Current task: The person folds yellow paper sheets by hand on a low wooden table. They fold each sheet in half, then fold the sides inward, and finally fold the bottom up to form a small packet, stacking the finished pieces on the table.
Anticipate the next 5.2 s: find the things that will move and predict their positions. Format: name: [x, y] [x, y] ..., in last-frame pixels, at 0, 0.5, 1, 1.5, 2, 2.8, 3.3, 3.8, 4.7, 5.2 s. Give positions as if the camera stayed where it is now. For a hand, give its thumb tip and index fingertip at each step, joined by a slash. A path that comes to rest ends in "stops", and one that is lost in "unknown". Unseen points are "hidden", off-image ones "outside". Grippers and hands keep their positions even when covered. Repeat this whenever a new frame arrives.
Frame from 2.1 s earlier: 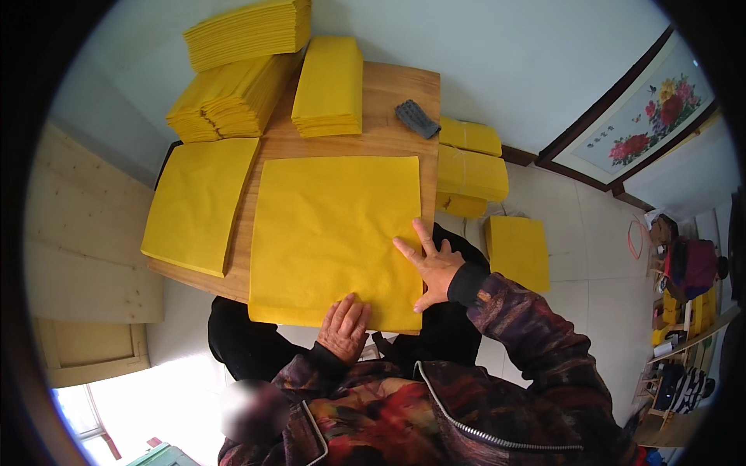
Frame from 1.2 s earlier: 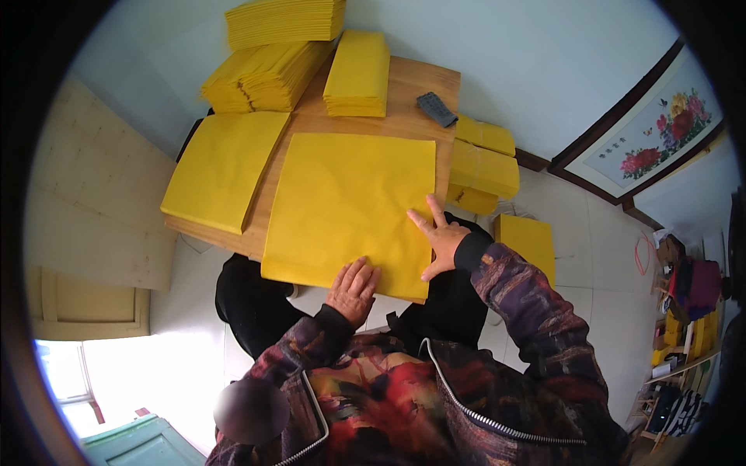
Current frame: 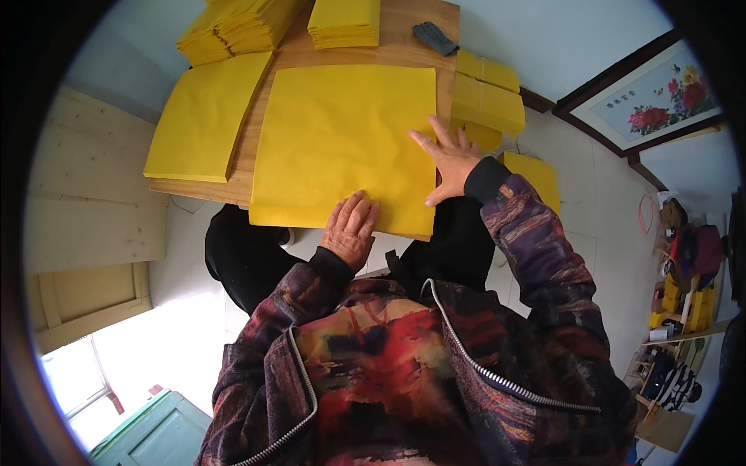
left hand: [369, 239]/[379, 205] [369, 239]/[379, 205] [369, 241]/[377, 208] [368, 239]/[377, 211] [370, 235]/[379, 205] [374, 239]/[383, 212] [355, 255]/[358, 235] [326, 237]/[323, 192] [260, 200]/[263, 194] [269, 154]/[267, 154]
right hand: [435, 204]/[413, 132] [436, 210]/[408, 140] [435, 215]/[408, 141] [433, 218]/[410, 143] [436, 208]/[364, 176] [437, 212]/[362, 207] [443, 212]/[369, 223] [418, 231]/[388, 179] [418, 227]/[413, 209] [427, 163]/[430, 162]

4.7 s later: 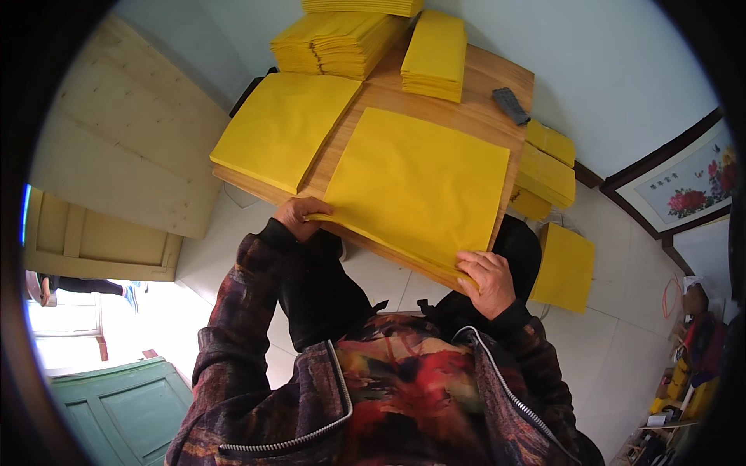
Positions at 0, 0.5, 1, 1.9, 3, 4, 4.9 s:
yellow paper sheet: [416, 192] [420, 182] [421, 180] stops
left hand: [323, 220]/[327, 214] [339, 179]/[337, 178] [340, 171]/[330, 170] [345, 166]/[336, 165] [347, 163]/[336, 158] [369, 187]/[360, 158] [362, 187]/[354, 157]
right hand: [463, 281]/[463, 264] [483, 225]/[485, 224] [485, 211]/[491, 220] [490, 211]/[496, 221] [477, 206]/[488, 204] [470, 210]/[488, 205] unknown

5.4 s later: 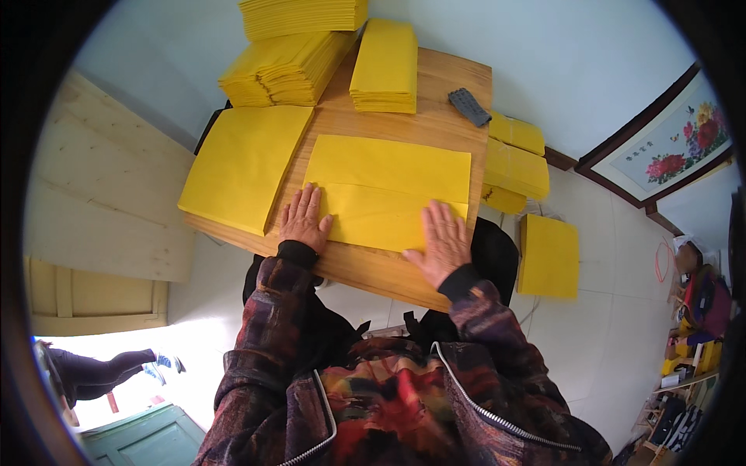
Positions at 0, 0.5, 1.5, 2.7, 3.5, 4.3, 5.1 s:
yellow paper sheet: [387, 193] [388, 192] [389, 205] [376, 217] [378, 229] [384, 231] [388, 230]
left hand: [327, 217]/[315, 189] [333, 217]/[318, 189] [322, 239]/[307, 212] [412, 285]/[413, 273] [369, 264]/[357, 243] [338, 239]/[332, 210] [410, 204]/[399, 176]
right hand: [402, 252]/[422, 210] [398, 249]/[408, 208] [437, 262]/[446, 232] [435, 203]/[425, 183] [460, 201]/[449, 181] [421, 236]/[424, 207] unknown

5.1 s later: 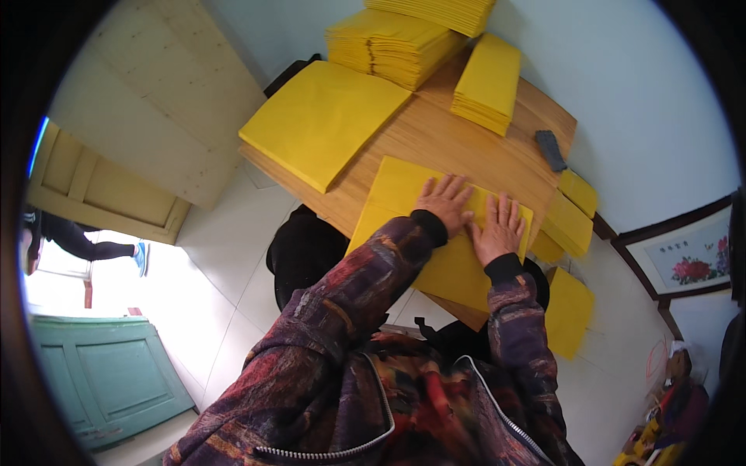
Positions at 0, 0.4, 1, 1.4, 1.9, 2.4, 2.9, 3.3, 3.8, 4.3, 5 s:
left hand: [470, 217]/[468, 187] [407, 202]/[397, 169] [398, 252]/[403, 204] [355, 249]/[376, 233] [348, 247]/[360, 238] [352, 227]/[358, 220] [361, 203]/[367, 192] [361, 201]/[362, 195] [360, 199]/[352, 198] [369, 200]/[358, 198] [364, 197]/[351, 195]

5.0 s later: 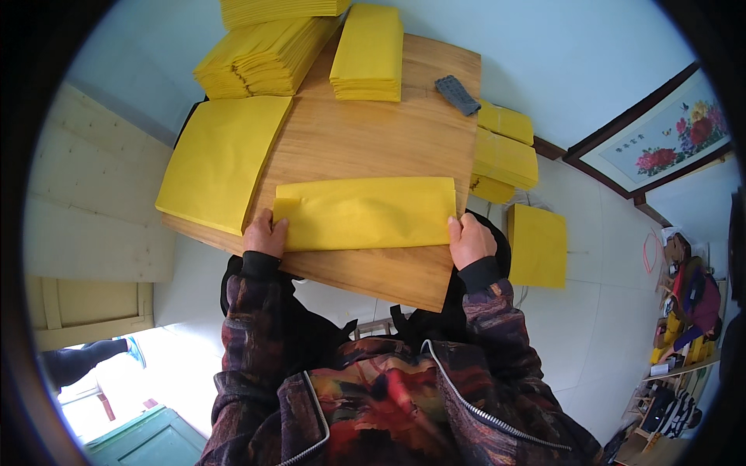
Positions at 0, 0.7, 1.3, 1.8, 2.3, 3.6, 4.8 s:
left hand: [285, 220]/[272, 224] [288, 217]/[275, 219] [290, 219]/[280, 216] [295, 216]/[285, 202] [392, 258]/[380, 213] [330, 251]/[312, 210] [328, 225]/[312, 190]
right hand: [451, 218]/[463, 230] [450, 212]/[447, 204] [447, 209]/[451, 204] [457, 200]/[458, 197] [447, 207]/[452, 203] [399, 229]/[428, 189] [329, 237]/[330, 205]

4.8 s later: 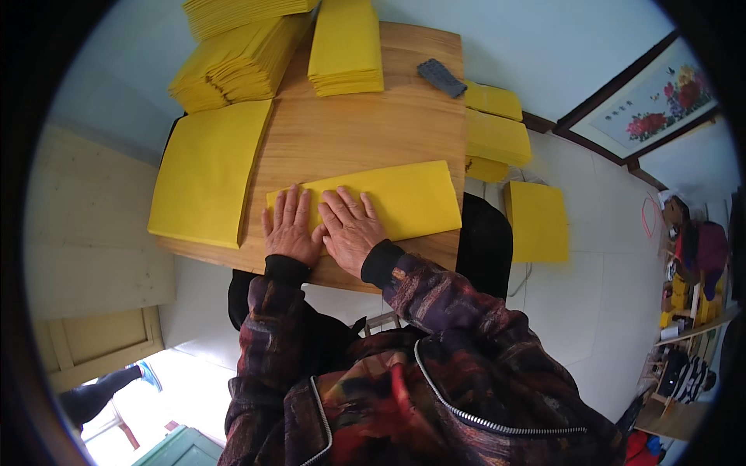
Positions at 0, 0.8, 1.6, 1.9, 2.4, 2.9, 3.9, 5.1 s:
yellow paper sheet: [367, 204] [361, 208] [362, 206] [363, 202] [364, 200] [350, 205] [356, 202] [374, 212]
left hand: [324, 225]/[303, 192] [351, 223]/[338, 188] [318, 223]/[300, 193] [323, 222]/[302, 194] [323, 223]/[299, 197] [321, 225]/[295, 202] [297, 260]/[299, 270] [304, 244]/[301, 240]

